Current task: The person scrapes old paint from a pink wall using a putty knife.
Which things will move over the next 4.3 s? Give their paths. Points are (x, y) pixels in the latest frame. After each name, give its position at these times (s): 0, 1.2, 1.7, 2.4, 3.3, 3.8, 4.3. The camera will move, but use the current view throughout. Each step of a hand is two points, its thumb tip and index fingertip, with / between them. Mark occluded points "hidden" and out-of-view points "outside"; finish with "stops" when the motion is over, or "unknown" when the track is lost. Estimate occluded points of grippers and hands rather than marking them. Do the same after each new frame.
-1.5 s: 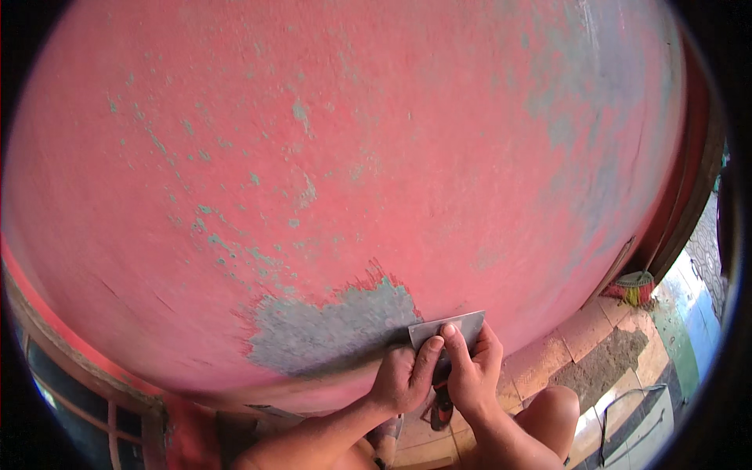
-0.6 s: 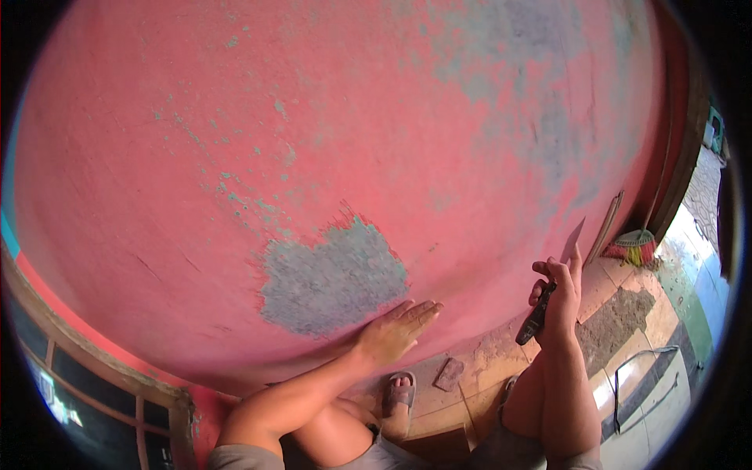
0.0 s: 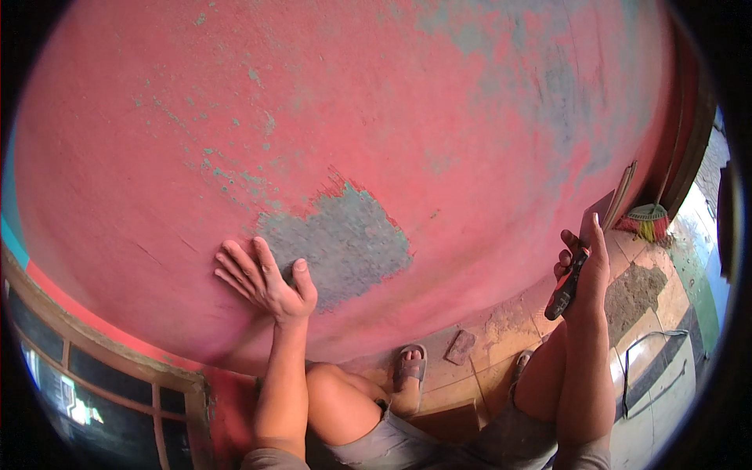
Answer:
putty knife with black and orange handle: (580, 258) (527, 264) (524, 267) (479, 295) (338, 302) (344, 304) (339, 298)
left hand: (305, 260)/(256, 235) (302, 277)/(262, 251) (258, 280)/(209, 267) (250, 280)/(205, 269) (296, 275)/(322, 265) (300, 279)/(325, 265) (295, 269)/(324, 256)
right hand: (598, 212)/(586, 216) (539, 224)/(533, 232) (530, 227)/(534, 231) (455, 276)/(481, 249) (298, 270)/(313, 250) (307, 271)/(324, 270) (298, 261)/(319, 265)

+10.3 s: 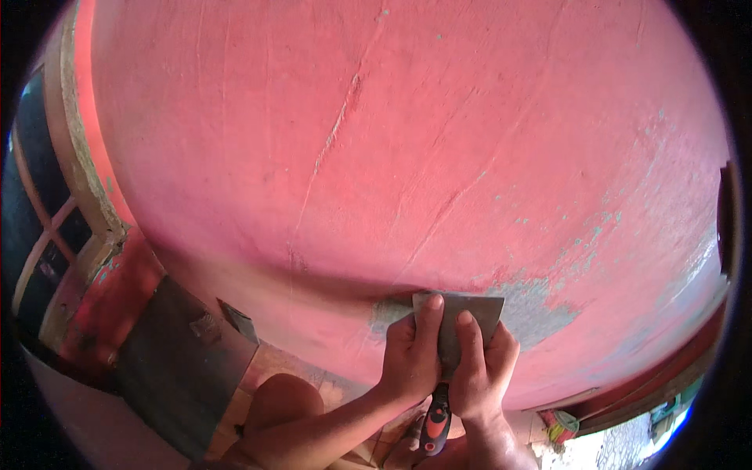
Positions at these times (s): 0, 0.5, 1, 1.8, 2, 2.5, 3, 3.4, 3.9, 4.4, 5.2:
putty knife with black and orange handle: (447, 369) (448, 378) (442, 372) (444, 377) (443, 376) (438, 373) (451, 376) (449, 376) (438, 368) (451, 378) (429, 380)
left hand: (432, 302)/(456, 321) (438, 306)/(455, 339) (424, 301)/(450, 329) (425, 314)/(450, 338) (429, 317)/(454, 338) (412, 312)/(444, 332) (437, 313)/(460, 331) (435, 311)/(458, 335) (417, 302)/(446, 329) (437, 312)/(459, 338) (418, 322)/(426, 326)
right hand: (468, 317)/(455, 326) (472, 325)/(458, 335) (462, 322)/(448, 336) (466, 327)/(452, 335) (465, 324)/(452, 335) (452, 324)/(442, 331) (475, 322)/(459, 329) (475, 323)/(459, 332) (457, 319)/(445, 326) (476, 324)/(459, 331) (456, 336)/(437, 356)

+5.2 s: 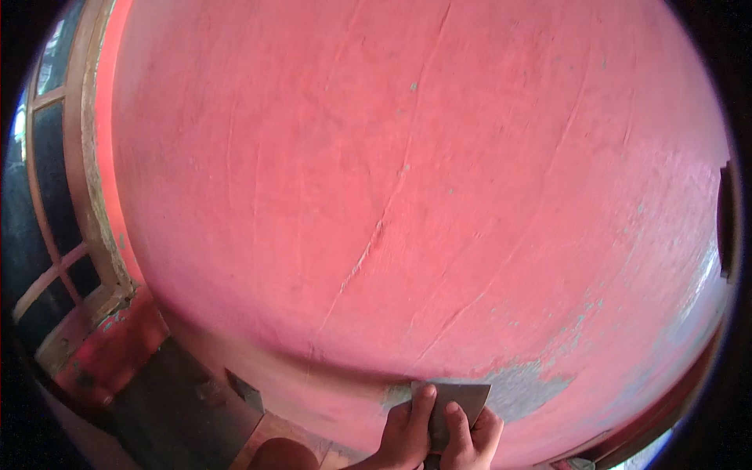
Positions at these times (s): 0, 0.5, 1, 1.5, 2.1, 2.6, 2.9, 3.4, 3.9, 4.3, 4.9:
putty knife with black and orange handle: (437, 442) (450, 435) (450, 429) (441, 447) (446, 436) stops
left hand: (426, 393)/(433, 395) (437, 385)/(456, 406) (436, 375)/(458, 398) (438, 396)/(447, 409) (434, 382)/(454, 405) (435, 382)/(455, 405) (436, 383)/(453, 405) (434, 378)/(452, 401) (435, 382)/(452, 409) (432, 378)/(449, 402) (433, 380)/(449, 403)
right hand: (461, 404)/(444, 422) (468, 392)/(454, 401) (470, 387)/(455, 397) (464, 405)/(447, 410) (467, 391)/(450, 400) (469, 395)/(453, 401) (468, 396)/(454, 402) (465, 388)/(450, 396) (472, 391)/(456, 400) (467, 388)/(452, 394) (464, 392)/(449, 400)

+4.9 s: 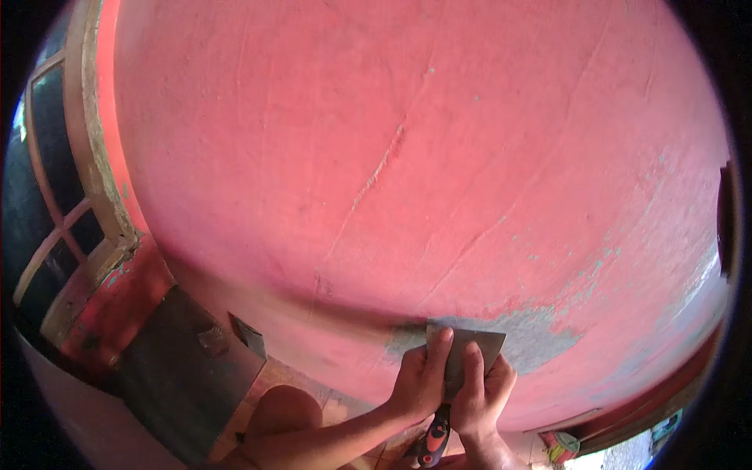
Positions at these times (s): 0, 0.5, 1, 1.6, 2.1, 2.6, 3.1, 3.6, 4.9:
putty knife with black and orange handle: (451, 390) (446, 381) (444, 389) (440, 387) (443, 384) (444, 389) (445, 385) (436, 383) (473, 377)
left hand: (441, 327)/(455, 353) (438, 319)/(454, 349) (432, 328)/(448, 357) (433, 322)/(447, 355) (437, 319)/(446, 351) (436, 330)/(453, 356) (444, 324)/(451, 355) (422, 320)/(444, 351) (474, 321)/(471, 352)
right hand: (473, 342)/(456, 350) (470, 333)/(453, 350) (464, 342)/(449, 355) (465, 343)/(450, 352) (468, 337)/(454, 344) (466, 346)/(450, 353) (477, 338)/(459, 340) (455, 340)/(441, 350) (504, 331)/(485, 334)

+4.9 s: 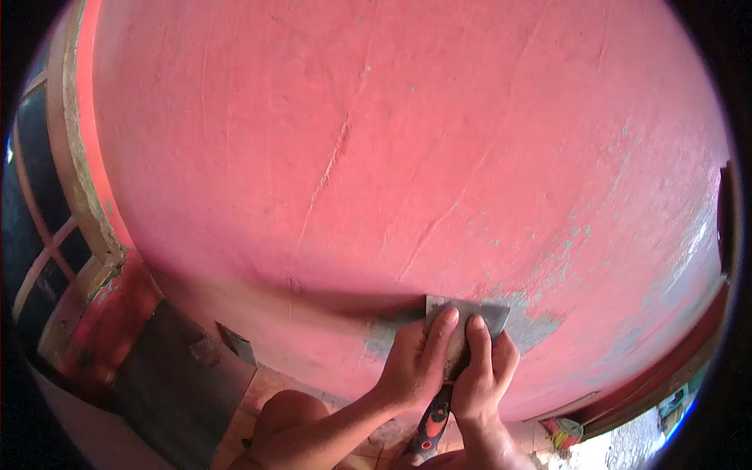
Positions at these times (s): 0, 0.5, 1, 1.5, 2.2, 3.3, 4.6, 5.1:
putty knife with black and orange handle: (454, 370) (454, 386) (457, 382) (462, 384) (468, 379) (460, 387) (456, 382) (420, 372)
left hand: (449, 315)/(450, 346) (452, 328)/(458, 355) (453, 322)/(462, 353) (462, 329)/(465, 356) (468, 322)/(467, 355) (462, 327)/(465, 352) (463, 329)/(465, 354) (411, 316)/(430, 342)
right hand: (480, 323)/(462, 328) (479, 336)/(464, 341) (484, 334)/(468, 342) (496, 334)/(479, 341) (497, 328)/(482, 330) (491, 341)/(477, 345) (487, 340)/(468, 340) (435, 327)/(423, 333)

